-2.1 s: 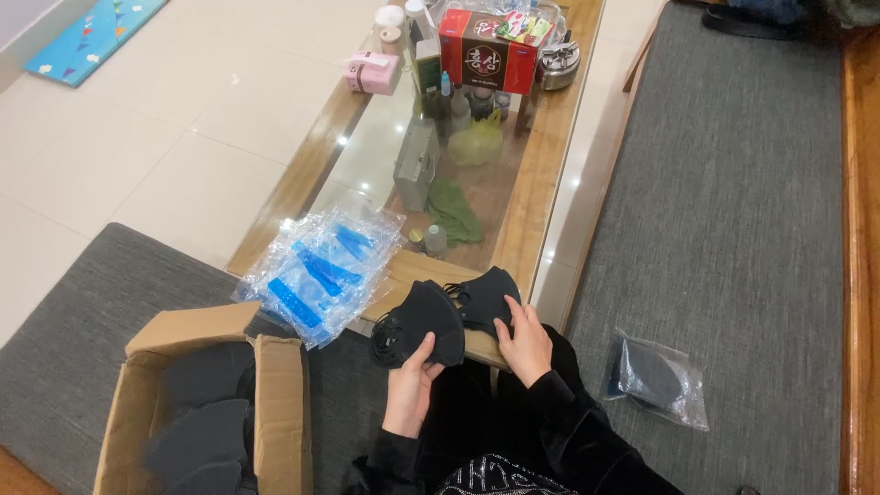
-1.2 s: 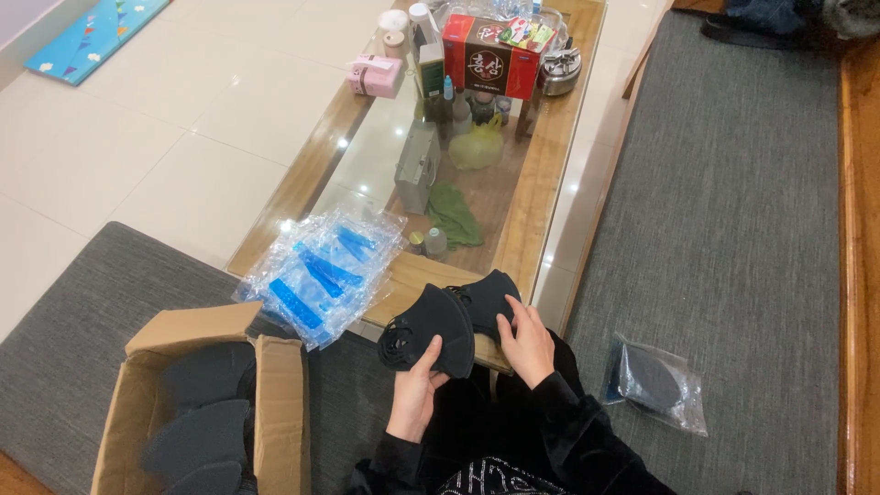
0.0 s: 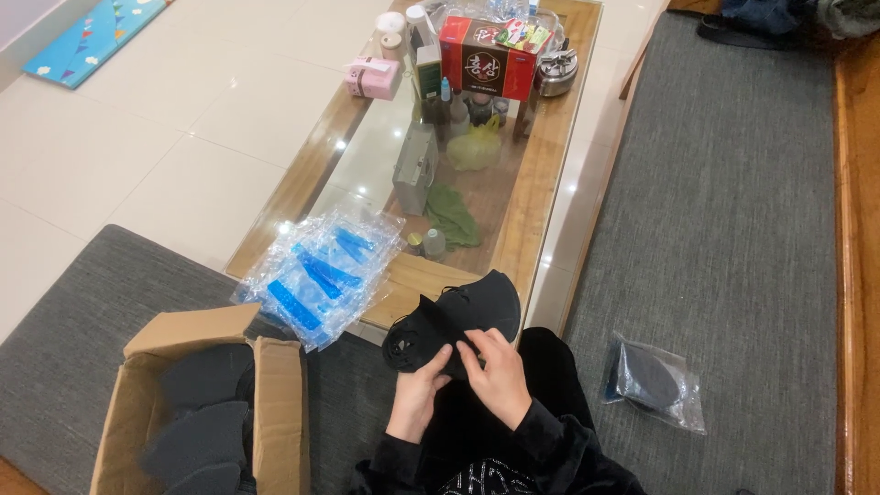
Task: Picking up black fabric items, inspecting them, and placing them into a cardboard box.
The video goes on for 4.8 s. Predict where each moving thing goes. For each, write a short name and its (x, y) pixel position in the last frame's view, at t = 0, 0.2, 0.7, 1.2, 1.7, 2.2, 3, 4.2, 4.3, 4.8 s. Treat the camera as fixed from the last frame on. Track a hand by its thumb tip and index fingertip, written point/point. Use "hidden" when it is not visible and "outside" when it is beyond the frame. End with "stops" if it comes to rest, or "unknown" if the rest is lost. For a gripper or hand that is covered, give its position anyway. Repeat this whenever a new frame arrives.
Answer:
stack of black face masks: (418, 344) (416, 349) (401, 332) (411, 336) (418, 334) (423, 334) (448, 352) (412, 333) (400, 334) (412, 337)
black face mask: (441, 322) (442, 327) (484, 300) (488, 306) (487, 300) (487, 300) (487, 300) hidden hidden hidden
black face mask: hidden hidden hidden hidden hidden hidden hidden (467, 304) (476, 301) (490, 304)
left hand: (446, 352)/(443, 343) (442, 352)/(439, 339) (413, 346)/(415, 337) (424, 350)/(425, 341) (431, 350)/(427, 337) (431, 346)/(433, 337) (458, 365)/(450, 351) (423, 344)/(417, 331) (409, 344)/(404, 331) (421, 348)/(416, 335)
right hand: (462, 349)/(465, 338) (472, 338)/(473, 323) (505, 319)/(505, 314) (509, 322)/(515, 320) (503, 329)/(521, 308) (502, 330)/(523, 305) (477, 324)/(478, 317) (493, 320)/(491, 312) (501, 314)/(499, 310) (511, 321)/(527, 301)

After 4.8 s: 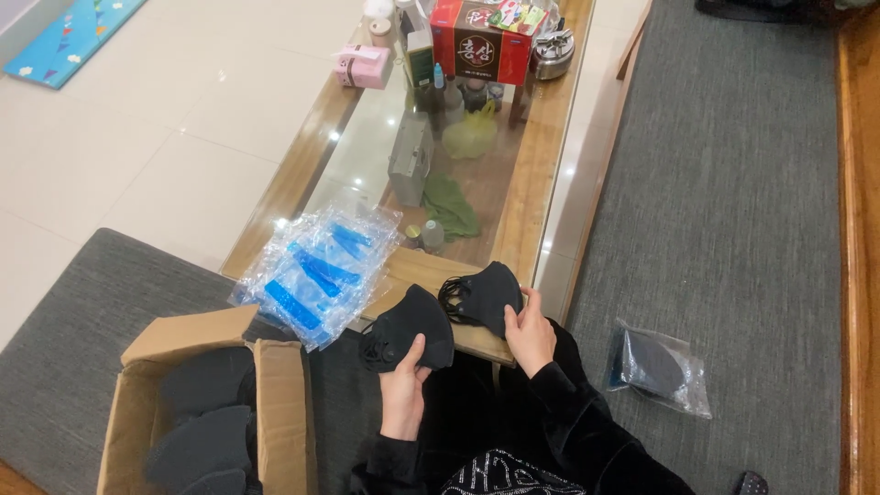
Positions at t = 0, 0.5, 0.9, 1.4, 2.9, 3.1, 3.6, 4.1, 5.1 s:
stack of black face masks: (410, 331) (419, 331) (422, 330) (441, 336) (403, 329) (397, 329) (407, 331) (411, 331) (444, 346)
black face mask: hidden hidden hidden hidden (460, 286) (475, 296) stops
left hand: (419, 342)/(414, 329) (426, 341)/(425, 328) (425, 339)/(428, 330) (445, 346)/(441, 331) (416, 339)/(405, 325) (408, 339)/(397, 325) (422, 343)/(412, 329) (417, 340)/(415, 328) (454, 355)/(446, 341)
right hand: (510, 312)/(525, 291) (506, 312)/(519, 294) (506, 311)/(520, 292) (486, 305)/(487, 288) (490, 309)/(492, 299) (501, 312)/(503, 303) (503, 314)/(512, 293) (502, 318)/(506, 292) (469, 311)/(469, 292)

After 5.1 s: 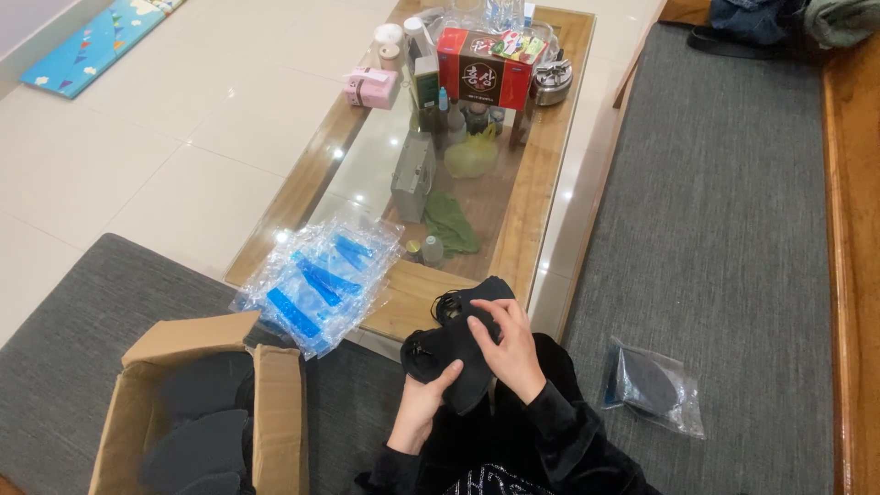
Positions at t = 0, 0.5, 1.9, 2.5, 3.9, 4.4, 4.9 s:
stack of black face masks: (447, 359) (426, 356) (405, 342) (418, 344) (421, 350) (418, 346) (395, 341)
black face mask: hidden (452, 335) (481, 312) (485, 309) (485, 309) hidden hidden
black face mask: hidden hidden hidden hidden (447, 334) (454, 324) (486, 311)
left hand: (456, 367)/(449, 354) (446, 359)/(439, 348) (419, 355)/(409, 339) (425, 354)/(425, 344) (443, 360)/(433, 348) (445, 360)/(432, 343) (410, 354)/(403, 342)
right hand: (473, 324)/(473, 305) (464, 346)/(468, 335) (502, 334)/(510, 307) (501, 335)/(509, 309) (462, 358)/(468, 344) (481, 337)/(483, 326) (510, 328)/(512, 324)

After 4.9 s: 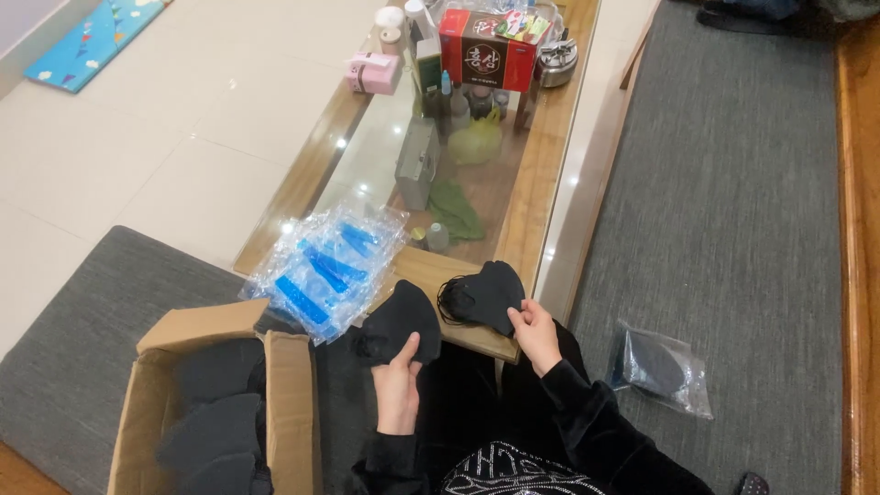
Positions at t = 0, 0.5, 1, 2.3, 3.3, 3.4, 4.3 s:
stack of black face masks: (399, 327) (413, 331) (419, 331) (426, 338) (399, 326) (402, 326) (419, 328)
black face mask: hidden hidden hidden (446, 311) (479, 293) stops
left hand: (413, 340)/(406, 328) (430, 347)/(425, 335) (434, 346)/(427, 331) (445, 342)/(436, 332) (412, 339)/(409, 334) (417, 340)/(410, 333) (426, 339)/(429, 341)
right hand: (512, 313)/(515, 309) (508, 312)/(524, 297) (480, 309)/(487, 279) (459, 328)/(464, 321) (504, 313)/(511, 297) (504, 314)/(513, 288) (499, 317)/(504, 293)

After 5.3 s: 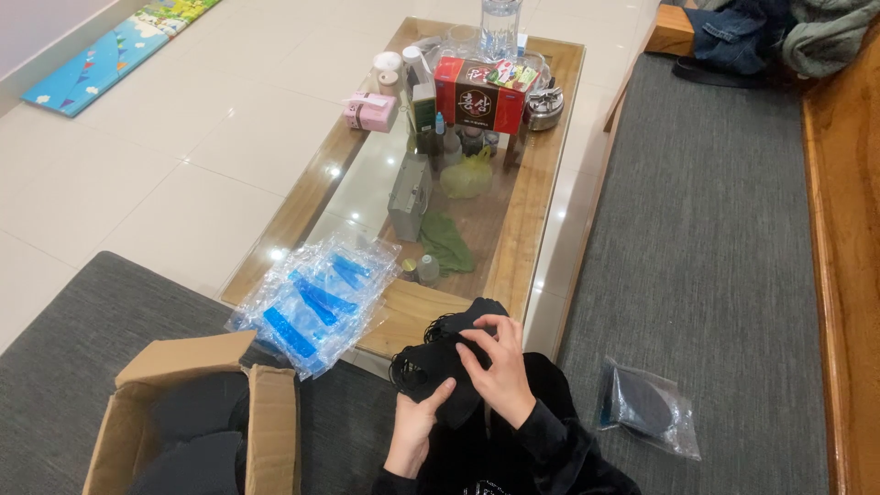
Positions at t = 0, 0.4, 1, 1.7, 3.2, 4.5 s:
stack of black face masks: (433, 374) (409, 366) (398, 363) (397, 362) (421, 372) (395, 362)
black face mask: hidden (432, 353) (447, 333) (474, 328) (473, 329) hidden
left hand: (450, 386)/(443, 373) (428, 371)/(428, 377) (420, 375)/(414, 365) (414, 376)/(408, 366) (434, 383)/(431, 372) (407, 373)/(402, 363)
right hand: (461, 350)/(460, 337) (449, 380)/(452, 367) (475, 349)/(474, 338) (498, 346)/(505, 333) (489, 351)/(491, 328) (482, 343)/(481, 336)

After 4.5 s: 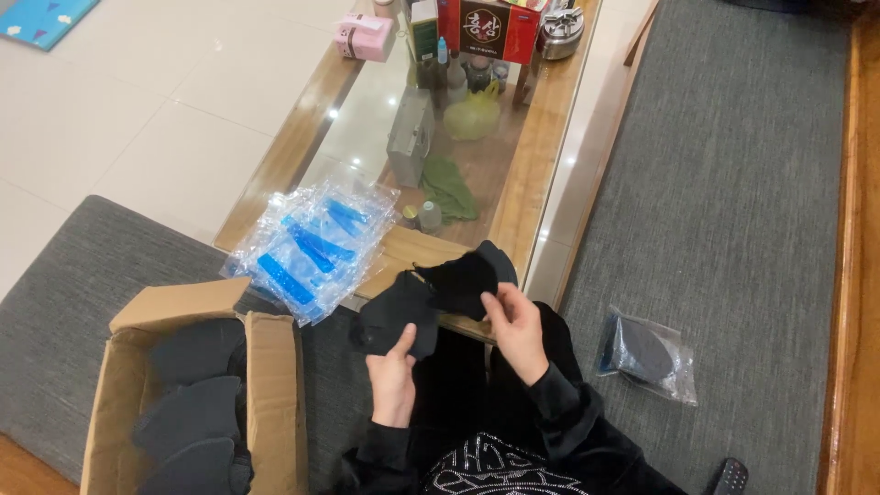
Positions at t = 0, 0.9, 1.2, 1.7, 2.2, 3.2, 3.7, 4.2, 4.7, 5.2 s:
stack of black face masks: (396, 319) (409, 322) (413, 322) (438, 331) (417, 330) (391, 318) (407, 321) (419, 322) (427, 325) (438, 332)
black face mask: (462, 283) (477, 281) (479, 276) (479, 276) (479, 276) hidden hidden hidden hidden hidden
black face mask: hidden hidden hidden hidden (438, 319) (475, 282) stops
left hand: (409, 330)/(404, 319) (420, 334)/(419, 324) (421, 335)/(419, 323) (448, 343)/(446, 332) (439, 336)/(431, 322) (402, 331)/(400, 323) (414, 331)/(417, 324) (424, 333)/(426, 328) (435, 333)/(433, 322) (451, 344)/(450, 331)
right hand: (486, 301)/(485, 294) (499, 298)/(512, 277) (498, 300)/(503, 278) (465, 304)/(465, 282) (454, 328)/(460, 320) (493, 301)/(504, 287) (490, 305)/(499, 281) (491, 298)/(499, 278) (459, 314)/(464, 287) (462, 318)/(465, 282)

